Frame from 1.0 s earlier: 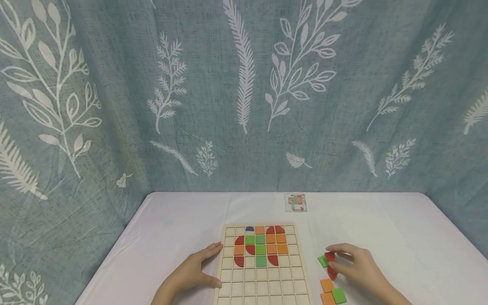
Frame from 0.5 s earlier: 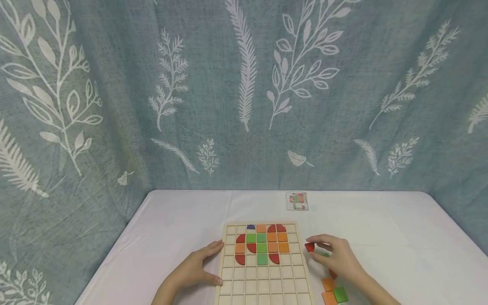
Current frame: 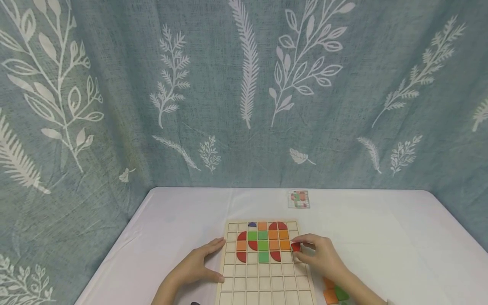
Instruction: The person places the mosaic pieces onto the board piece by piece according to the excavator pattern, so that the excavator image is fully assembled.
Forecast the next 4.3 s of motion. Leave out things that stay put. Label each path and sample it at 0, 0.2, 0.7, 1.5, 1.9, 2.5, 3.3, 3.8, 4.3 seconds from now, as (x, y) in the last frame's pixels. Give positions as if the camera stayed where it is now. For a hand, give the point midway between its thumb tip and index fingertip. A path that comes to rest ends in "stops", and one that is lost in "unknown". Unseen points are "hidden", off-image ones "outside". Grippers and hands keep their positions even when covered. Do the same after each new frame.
red quarter-circle tile: (296, 247) (291, 251) (289, 254) stops
right hand: (282, 245) (277, 249) (274, 252) (272, 250) (272, 249) (293, 244) (326, 264) (330, 302) outside

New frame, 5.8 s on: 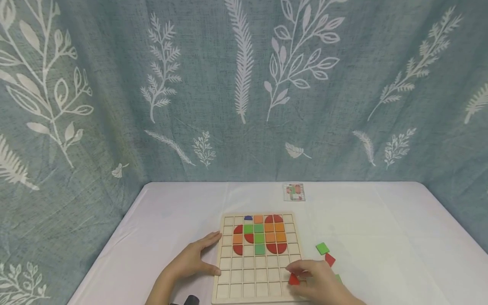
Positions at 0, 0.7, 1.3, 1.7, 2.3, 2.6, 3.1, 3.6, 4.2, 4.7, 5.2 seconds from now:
red quarter-circle tile: (294, 280) (289, 286) stops
right hand: (276, 275) (270, 281) (270, 282) (270, 283) (272, 282) (269, 284) (282, 265) (308, 255) (313, 257) (309, 257) (310, 253)

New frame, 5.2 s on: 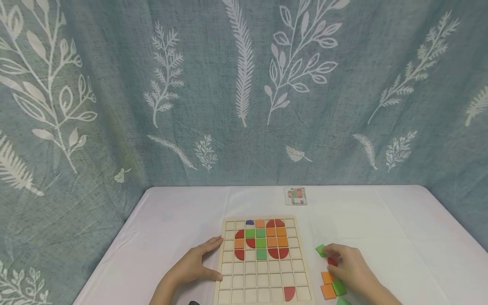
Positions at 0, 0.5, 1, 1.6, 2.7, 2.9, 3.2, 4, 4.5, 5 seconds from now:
red quarter-circle tile: (332, 262) (334, 262) (342, 258) (321, 262) (287, 277) stops
right hand: (313, 257) (317, 260) (328, 251) (309, 254) (274, 270) (275, 270) (275, 273) (274, 274) (305, 264) (312, 279)

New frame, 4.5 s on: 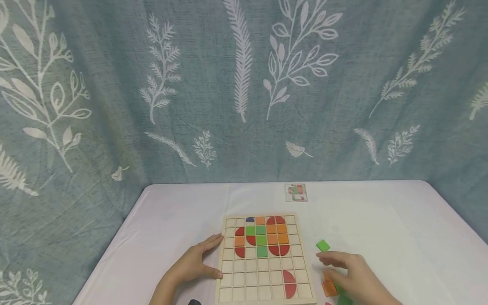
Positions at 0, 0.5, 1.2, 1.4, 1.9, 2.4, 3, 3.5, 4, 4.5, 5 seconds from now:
orange square tile: (329, 288) (329, 288) (330, 289) (329, 288) (330, 273) (310, 275) (276, 286) (279, 291) stops
right hand: (305, 261) (312, 276) (311, 286) (310, 284) (314, 270) (296, 272) (261, 282) (263, 288) (264, 290) (283, 274) (322, 276)

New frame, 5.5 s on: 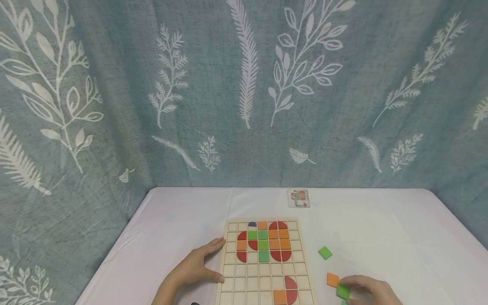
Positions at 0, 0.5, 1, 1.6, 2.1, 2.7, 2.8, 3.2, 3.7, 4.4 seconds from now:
green square tile: (343, 291) (343, 291) (343, 289) (341, 285) (312, 284) (273, 292) (269, 294) (266, 300) stops
right hand: (329, 291) (329, 288) (328, 287) (326, 284) (298, 279) (260, 289) (257, 290) (250, 298) stops

